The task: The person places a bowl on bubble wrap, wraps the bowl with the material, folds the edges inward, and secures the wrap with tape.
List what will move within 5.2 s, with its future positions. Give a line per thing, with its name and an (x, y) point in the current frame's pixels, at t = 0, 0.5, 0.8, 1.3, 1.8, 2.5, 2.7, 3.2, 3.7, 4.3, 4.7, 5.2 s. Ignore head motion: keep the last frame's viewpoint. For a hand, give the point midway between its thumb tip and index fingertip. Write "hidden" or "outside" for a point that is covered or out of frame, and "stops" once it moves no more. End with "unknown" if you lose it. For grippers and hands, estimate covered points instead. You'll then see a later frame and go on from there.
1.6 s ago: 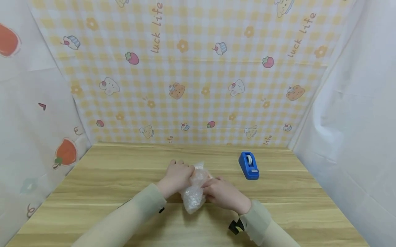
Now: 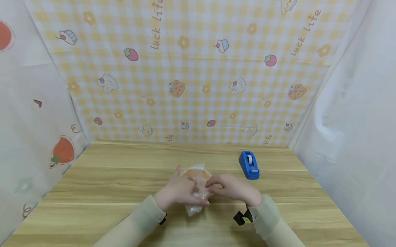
left hand: (201, 200) (206, 195) (203, 190) (203, 194) (201, 198) (201, 203) stops
right hand: (204, 191) (194, 187) (193, 189) (196, 192) (213, 182) (254, 167) stops

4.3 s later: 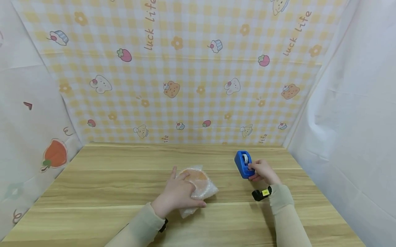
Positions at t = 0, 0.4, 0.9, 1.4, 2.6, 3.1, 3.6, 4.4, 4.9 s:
strip of clear tape: hidden hidden (248, 165) (250, 168) (251, 172) (250, 172) (250, 173) (251, 176) (251, 176)
right hand: (248, 168) (250, 165) (250, 166) (252, 171) (250, 177) (250, 177) (252, 179) (248, 181) (248, 181)

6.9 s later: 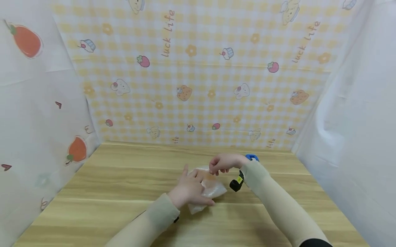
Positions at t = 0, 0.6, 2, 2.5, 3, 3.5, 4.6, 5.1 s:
strip of clear tape: (210, 173) (206, 174) (203, 177) hidden hidden hidden hidden hidden
left hand: (205, 202) (206, 201) (202, 193) (205, 187) (206, 187) (207, 187) (207, 187) (205, 191)
right hand: (210, 174) (207, 177) (205, 182) (202, 183) (201, 181) (203, 178) (203, 180) (203, 181)

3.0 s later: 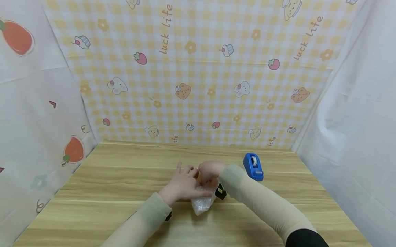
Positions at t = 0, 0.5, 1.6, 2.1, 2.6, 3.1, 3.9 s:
left hand: (206, 187) (207, 188) (207, 188) (205, 192) (206, 191) (206, 191) (200, 194)
right hand: (201, 182) (203, 179) (202, 180) (203, 182) (206, 179) (209, 178) (209, 183)

